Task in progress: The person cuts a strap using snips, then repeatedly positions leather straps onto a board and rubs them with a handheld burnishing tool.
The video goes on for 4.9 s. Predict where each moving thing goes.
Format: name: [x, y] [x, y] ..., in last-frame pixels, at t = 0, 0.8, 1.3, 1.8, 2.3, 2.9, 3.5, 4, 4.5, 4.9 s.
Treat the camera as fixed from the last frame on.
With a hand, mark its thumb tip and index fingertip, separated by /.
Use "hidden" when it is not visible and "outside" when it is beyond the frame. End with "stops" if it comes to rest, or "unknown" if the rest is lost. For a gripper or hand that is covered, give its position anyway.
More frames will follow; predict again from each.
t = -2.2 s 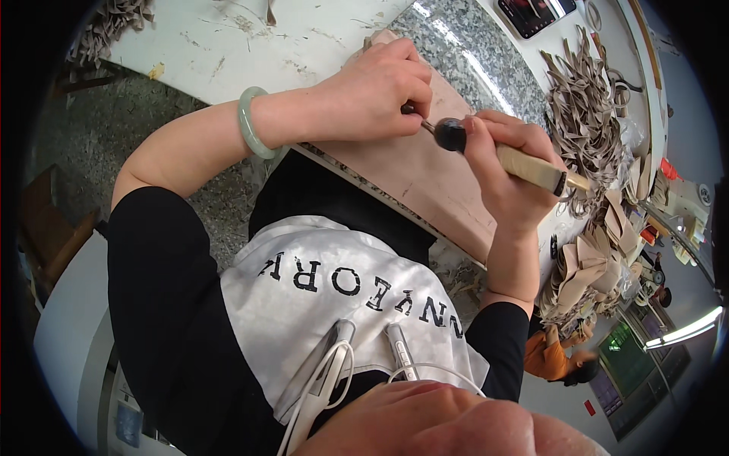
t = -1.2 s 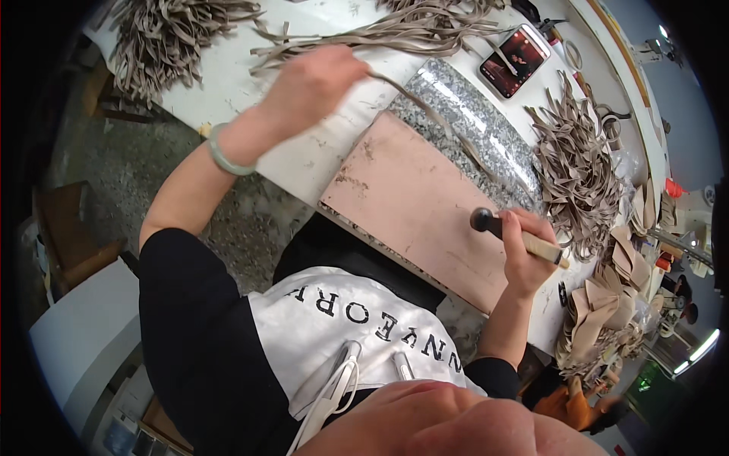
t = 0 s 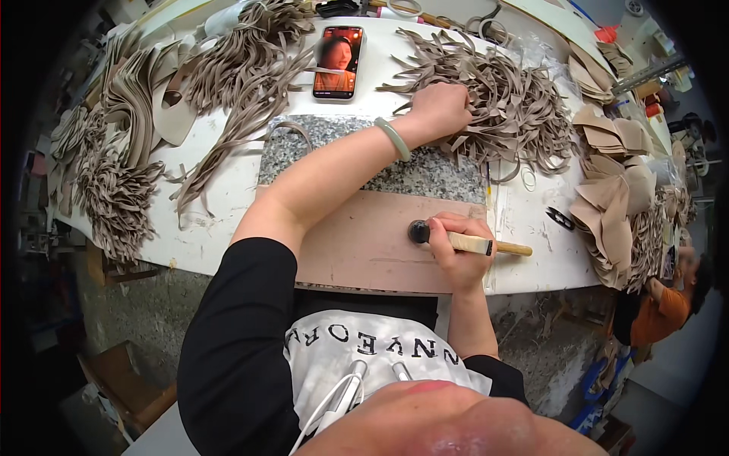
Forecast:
hammer-shaped burnishing tool with wooden handle: [458, 241] [457, 243] [434, 190] [375, 198] [369, 206] [360, 220] [347, 215] [342, 209] [336, 216] [333, 219]
thin taupe leather strap: hidden [463, 131] [365, 201] [342, 230] [342, 230] [333, 232] [328, 232] [324, 232] [319, 232] [317, 233]
left hand: [464, 117]/[461, 105] [449, 132]/[454, 127] [349, 214]/[358, 200] [331, 237]/[335, 224] [330, 234]/[329, 228] [324, 235]/[321, 228] [316, 235]/[315, 230] [314, 237]/[314, 232] [313, 237]/[314, 232] [311, 237]/[309, 235]
right hand: [431, 223]/[437, 226] [427, 225]/[437, 230] [390, 180]/[400, 182] [338, 199]/[351, 202] [335, 206]/[345, 208] [325, 219]/[331, 221] [319, 222]/[325, 220] [315, 215]/[322, 215] [309, 222]/[315, 220] [307, 225]/[312, 224]

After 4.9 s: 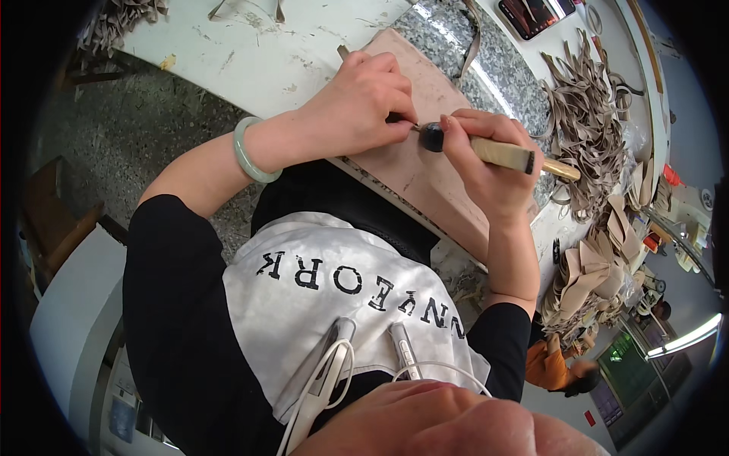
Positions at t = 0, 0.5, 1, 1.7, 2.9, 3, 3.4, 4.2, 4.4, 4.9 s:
hammer-shaped burnishing tool with wooden handle: [485, 149] [485, 141] [471, 139] [498, 145] [525, 173] [527, 187] [528, 212] [518, 218] [515, 215] [509, 216]
thin taupe leather strap: [415, 128] [410, 126] [407, 120] [417, 125] [441, 92] [414, 77] [415, 35] outside outside hidden
left hand: [402, 126]/[402, 122] [404, 122]/[404, 118] [401, 123]/[401, 119] [400, 124]/[399, 118] [373, 99]/[377, 91] [334, 34]/[339, 23] [350, 21]/[358, 2] outside outside [595, 103]/[597, 103]
right hand: [441, 125]/[455, 132] [437, 120]/[455, 123] [429, 114]/[444, 121] [440, 111]/[457, 118] [505, 149]/[512, 150] [516, 166]/[519, 169] [525, 191]/[525, 197] [507, 189]/[511, 196] [503, 186]/[507, 193] [499, 189]/[504, 199]

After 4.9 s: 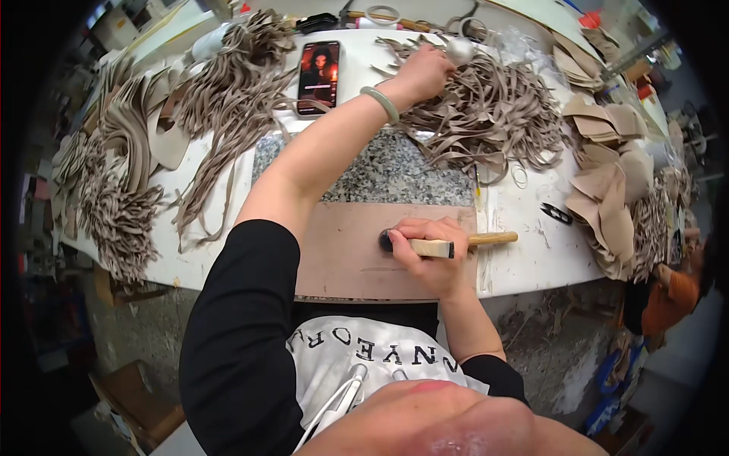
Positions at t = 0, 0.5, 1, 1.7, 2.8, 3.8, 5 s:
hammer-shaped burnishing tool with wooden handle: [424, 246] [438, 240] [357, 195] [346, 194] [334, 209] [327, 201] [303, 212]
thin taupe leather strap: hidden [425, 141] [337, 217] [335, 221] [319, 228] [316, 229] [307, 239]
left hand: [447, 73]/[452, 69] [414, 151]/[417, 144] [325, 221]/[326, 212] [326, 229]/[325, 222] [313, 233]/[310, 230] [309, 238]/[306, 237] [303, 248]/[298, 241]
right hand: [394, 236]/[402, 239] [405, 231]/[417, 233] [322, 201]/[338, 199] [314, 201]/[327, 197] [305, 216]/[315, 212] [297, 217]/[305, 211] [280, 222]/[290, 217]

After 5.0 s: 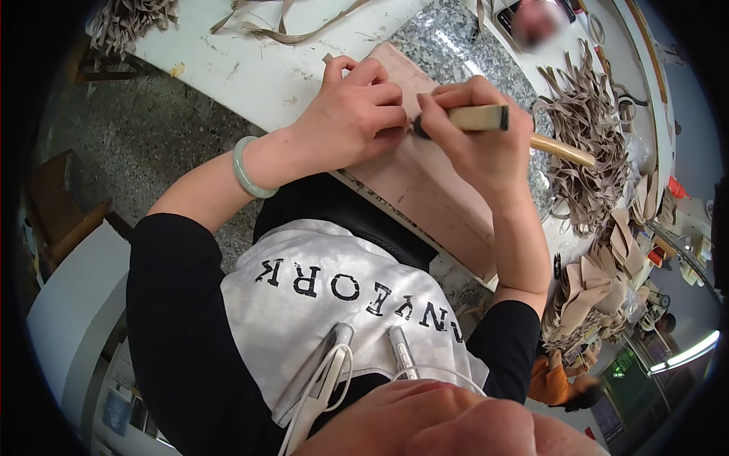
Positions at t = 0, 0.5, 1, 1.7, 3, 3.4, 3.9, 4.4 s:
hammer-shaped burnishing tool with wooden handle: [467, 119] [489, 129] [474, 127] [481, 127] [491, 150] [499, 162] [485, 152] [478, 138]
left hand: [391, 131]/[397, 121] [401, 130]/[405, 123] [396, 131]/[404, 122] [391, 134]/[397, 123] [397, 133]/[408, 129] [404, 127]/[405, 122] [401, 119]/[401, 115] [395, 120]/[400, 114]
right hand: [422, 97]/[444, 106] [443, 103]/[465, 113] [431, 103]/[452, 113] [427, 97]/[454, 109] [444, 127]/[464, 138] [446, 130]/[468, 137] [438, 129]/[458, 137] [433, 114]/[450, 121]

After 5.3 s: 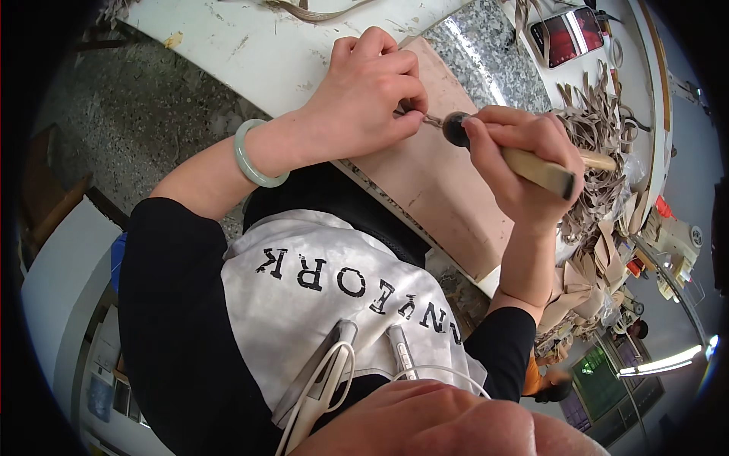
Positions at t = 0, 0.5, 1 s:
hammer-shaped burnishing tool with wooden handle: [517, 161] [493, 165] [533, 228]
thin taupe leather strap: [433, 121] [426, 119] [483, 137]
left hand: [409, 113]/[412, 108] [401, 112]/[405, 104] [432, 114]/[436, 104]
right hand: [459, 123]/[481, 136] [447, 126]/[464, 140] [516, 199]/[524, 208]

